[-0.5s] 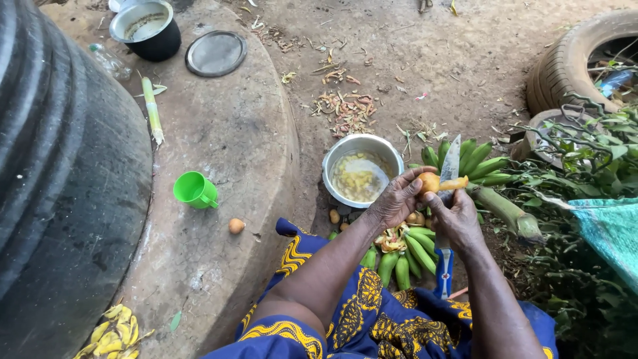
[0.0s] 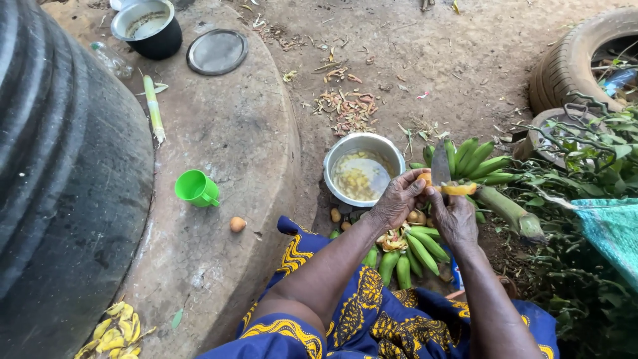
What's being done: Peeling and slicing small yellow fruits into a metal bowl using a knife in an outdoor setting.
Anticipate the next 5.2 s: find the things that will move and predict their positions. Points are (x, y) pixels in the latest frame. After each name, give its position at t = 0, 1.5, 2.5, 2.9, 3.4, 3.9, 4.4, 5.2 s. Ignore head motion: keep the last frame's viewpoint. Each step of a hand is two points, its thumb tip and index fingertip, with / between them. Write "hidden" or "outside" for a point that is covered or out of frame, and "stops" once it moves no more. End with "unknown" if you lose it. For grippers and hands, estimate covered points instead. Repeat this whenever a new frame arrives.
left hand: (423, 178)/(430, 171) (432, 189)/(438, 174) (429, 188)/(438, 172) (428, 183)/(439, 170) (433, 188)/(437, 170) (430, 185)/(438, 171) (430, 182)/(435, 170) (423, 180)/(437, 164)
right hand: (432, 189)/(437, 211) (439, 188)/(438, 207) (435, 189)/(433, 203) (440, 187)/(437, 202) (438, 186)/(432, 206) (435, 190)/(437, 205) (440, 185)/(435, 214) (445, 181)/(439, 194)

